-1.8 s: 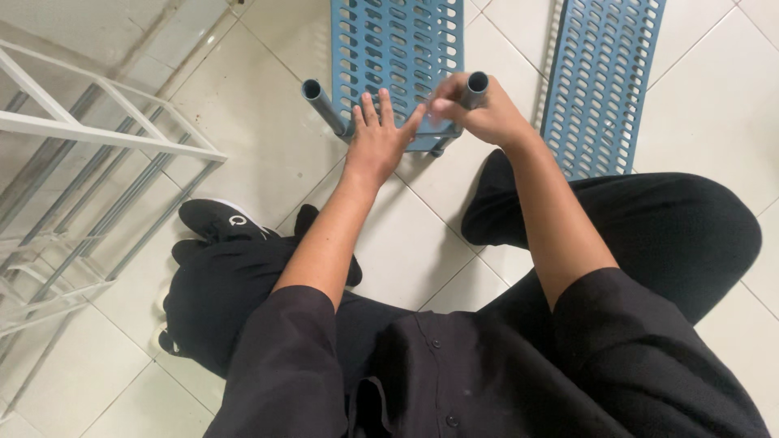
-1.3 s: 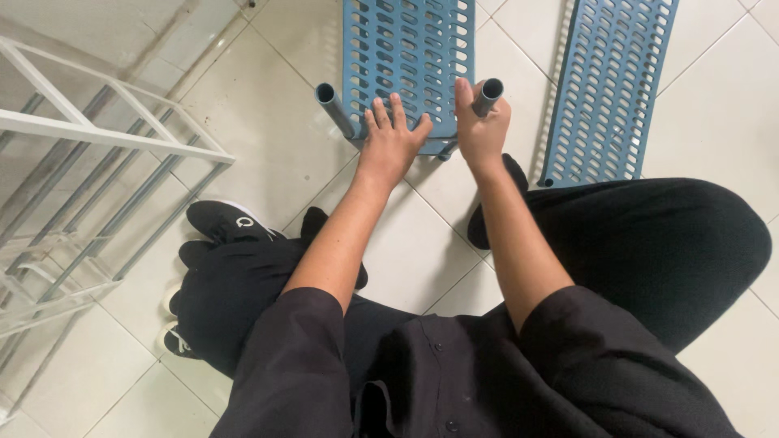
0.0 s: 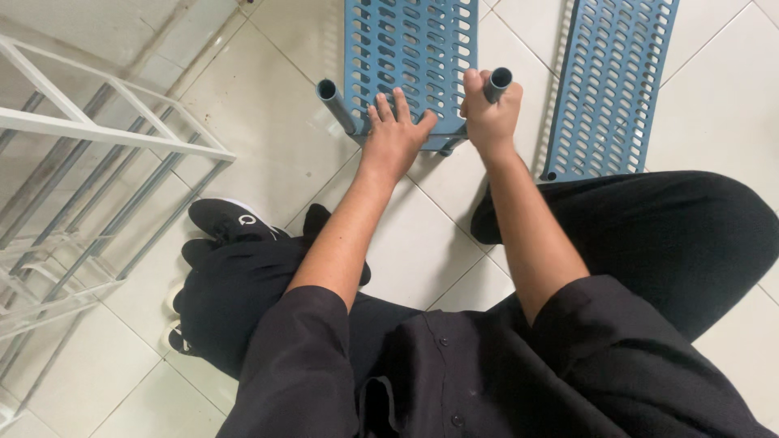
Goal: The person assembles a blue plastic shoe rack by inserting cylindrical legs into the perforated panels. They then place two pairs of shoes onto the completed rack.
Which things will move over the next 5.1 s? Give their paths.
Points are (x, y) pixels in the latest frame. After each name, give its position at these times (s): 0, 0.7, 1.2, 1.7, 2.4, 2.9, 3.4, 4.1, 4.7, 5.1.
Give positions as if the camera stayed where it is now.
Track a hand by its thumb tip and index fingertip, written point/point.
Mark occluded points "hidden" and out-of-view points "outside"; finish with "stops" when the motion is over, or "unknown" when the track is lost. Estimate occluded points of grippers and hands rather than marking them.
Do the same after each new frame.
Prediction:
blue plastic shoe rack: (410, 58) (413, 64) (415, 54) (415, 51) (413, 46) (413, 51) (420, 50) (379, 43) (377, 44) (410, 47)
blue-grey cylindrical leg: (489, 97) (482, 103) (482, 108) (485, 109) (480, 115) (475, 114) (474, 108) (402, 125) (392, 119) (330, 121)
left hand: (411, 126)/(422, 111) (415, 124)/(422, 113) (412, 126)/(422, 112) (416, 127)/(422, 113) (408, 127)/(419, 110) (405, 126)/(416, 110) (418, 135)/(417, 105) (412, 142)/(399, 124) (402, 140)/(385, 122) (349, 140)/(336, 119)
right hand: (470, 73)/(469, 103) (473, 129)/(467, 112) (465, 126)/(477, 113) (468, 135)/(468, 97) (460, 128)/(471, 112) (462, 141)/(468, 103) (455, 129)/(460, 109) (445, 118)/(421, 93) (454, 86)/(420, 65) (441, 129)/(410, 98)

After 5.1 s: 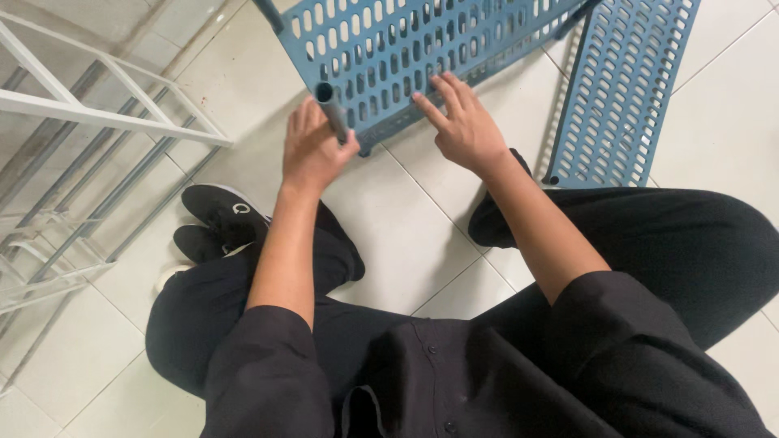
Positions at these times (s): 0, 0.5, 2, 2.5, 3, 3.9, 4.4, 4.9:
blue plastic shoe rack: (420, 43) (431, 56) (456, 43) stops
blue perforated shelf panel: (623, 85) (623, 85) (576, 106) (643, 99) outside (476, 16) outside outside
blue-grey cylindrical leg: (333, 114) (290, 109) stops
left hand: (352, 135)/(340, 113) (385, 182)/(344, 138) (498, 186)/(515, 159) (514, 164)/(537, 132) (345, 100)/(331, 46) (175, 11)/outside (154, 12)/(196, 5) outside/(246, 27)
right hand: (446, 128)/(416, 95) (479, 125)/(465, 98) (580, 200)/(617, 197) (686, 162)/(685, 168) (744, 41)/(760, 45) (688, 5)/(704, 2) (685, 8)/(698, 8) outside

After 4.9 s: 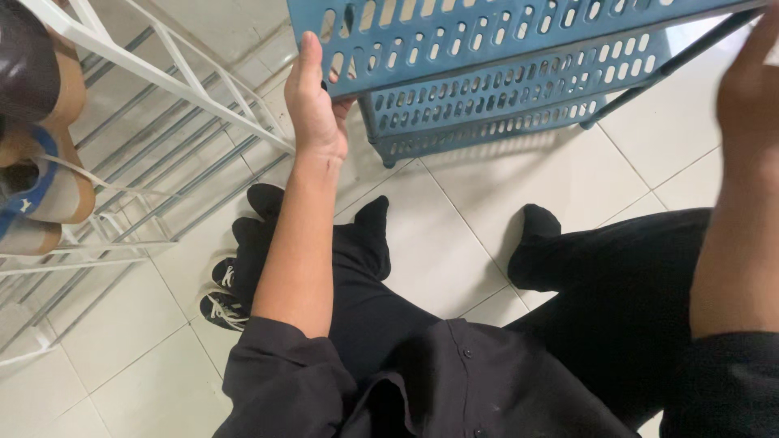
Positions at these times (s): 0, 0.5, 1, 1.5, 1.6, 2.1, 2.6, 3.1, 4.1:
blue perforated shelf panel: (523, 24) (523, 22) (524, 24) (522, 31) (520, 35) (525, 37) (528, 35) (522, 39) (449, 39)
blue-grey cylindrical leg: (362, 136) (362, 136) (362, 136) (358, 127) (356, 128) (358, 126) (294, 67) stops
left hand: (304, 39)/(324, 67) (330, 33)/(354, 48) (331, 65)/(321, 30) (379, 98)/(362, 86) (375, 95)/(361, 83) (374, 95)/(359, 82) (350, 61)/(358, 91) (352, 54)/(364, 89) (258, 27)/(256, 20)
right hand: (686, 51)/(702, 44) (510, 35)/(475, 26) (476, 26)/outside (478, 29)/(475, 22) (473, 29)/(471, 27) (470, 37)/(468, 29) (466, 31)/(464, 34) (464, 31)/(464, 37) (715, 35)/(765, 3)

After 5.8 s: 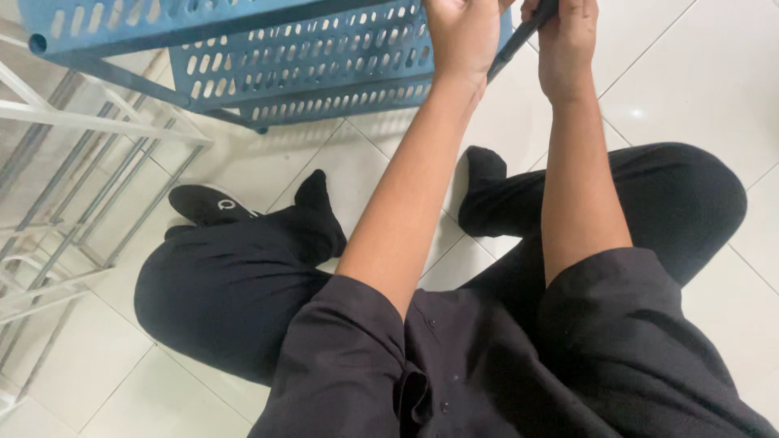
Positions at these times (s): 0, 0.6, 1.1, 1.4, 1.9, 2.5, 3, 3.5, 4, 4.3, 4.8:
blue plastic shoe rack: (335, 63) (335, 63) (335, 63) (335, 63) (335, 63) (335, 63) (335, 63) (366, 76) (383, 67) stops
blue perforated shelf panel: (256, 12) (274, 8) (275, 7) (272, 8) (277, 12) (288, 11) (298, 16) (384, 20) (365, 36) (410, 20) (413, 25)
blue-grey cylindrical leg: (122, 80) (122, 80) (122, 80) (122, 80) (122, 80) (122, 80) (122, 80) (188, 120) (195, 121) (237, 124) (248, 120)
left hand: outside outside outside/(528, 8) outside/(523, 5) outside/(517, 9) outside/(517, 9) (504, 8)/(488, 8) (266, 152)/(233, 146) (251, 144)/(228, 121) (287, 142)/(287, 130) (297, 141)/(298, 140)
right hand: outside/(543, 2) outside outside/(549, 4) outside outside outside outside outside (325, 140)/(312, 108) (256, 138)/(265, 126) (277, 113)/(288, 119)

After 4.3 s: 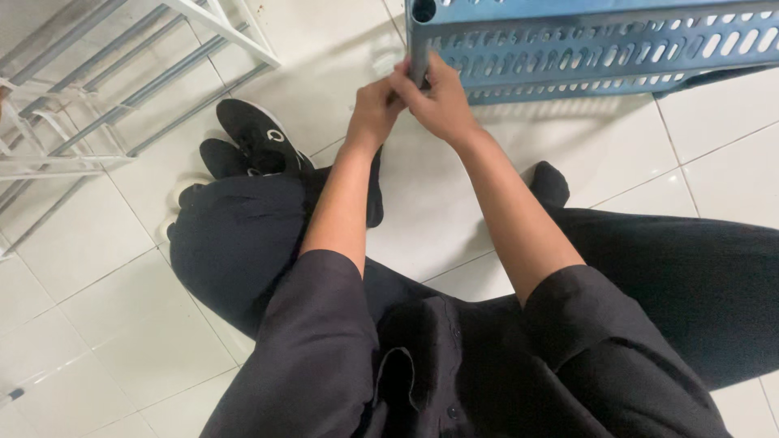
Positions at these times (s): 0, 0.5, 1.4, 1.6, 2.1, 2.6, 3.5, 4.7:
blue plastic shoe rack: (578, 46) (579, 46) (545, 46) (540, 51) (579, 38) (600, 21) (615, 11) outside
blue perforated shelf panel: (602, 7) (604, 13) (589, 16) (580, 18) (622, 12) (645, 21) outside outside
blue-grey cylindrical leg: (417, 55) (435, 57) (422, 62) (421, 67) (448, 80) (479, 134) (620, 107) hidden
left hand: (406, 95)/(409, 83) (418, 97)/(418, 96) (427, 98)/(419, 92) (428, 99)/(421, 86) (434, 113)/(423, 98) (433, 29)/outside (520, 20)/outside (533, 21)/outside
right hand: (395, 79)/(403, 71) (419, 62)/(423, 71) (455, 72)/(430, 36) (451, 76)/(423, 42) (431, 78)/(437, 77) (446, 142)/(468, 148) (604, 85)/(616, 88) (550, 25)/outside

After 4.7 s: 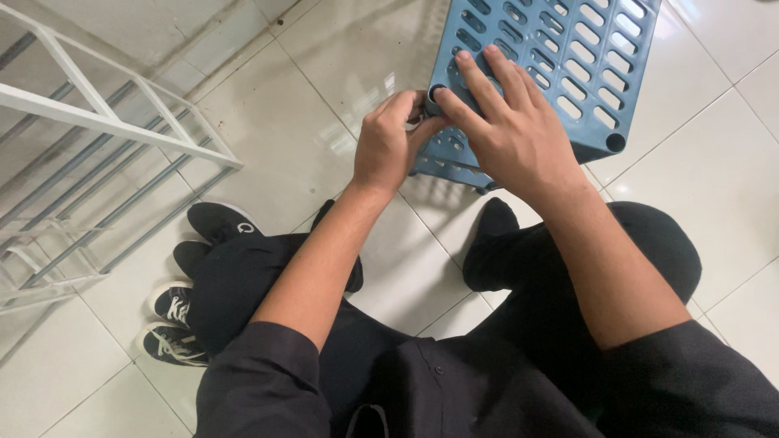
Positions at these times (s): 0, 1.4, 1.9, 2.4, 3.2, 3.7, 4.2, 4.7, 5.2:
blue plastic shoe rack: (529, 79) (530, 69) (533, 55) (523, 54) (565, 71) (564, 67) (527, 83) (526, 87) (555, 80)
blue perforated shelf panel: (548, 61) (543, 41) (570, 26) (562, 17) (621, 25) (615, 27) (567, 46) (552, 52) (574, 45)
blue-grey cylindrical leg: hidden (575, 169) hidden hidden (617, 199) (634, 200) (692, 183) (668, 169) (705, 160)
left hand: (450, 119)/(431, 100) (453, 155)/(443, 77) (457, 143)/(475, 103) (448, 143)/(469, 89) (443, 146)/(440, 92) (420, 129)/(411, 81) (360, 108)/(323, 58) (348, 97)/(323, 79) (397, 127)/(382, 106)
right hand: (465, 121)/(440, 91) (453, 151)/(449, 127) (541, 150)/(546, 152) (522, 136)/(530, 88) (576, 99)/(572, 80) (583, 93)/(568, 62) (588, 135)/(567, 103) (543, 136)/(559, 101) (445, 139)/(416, 114)

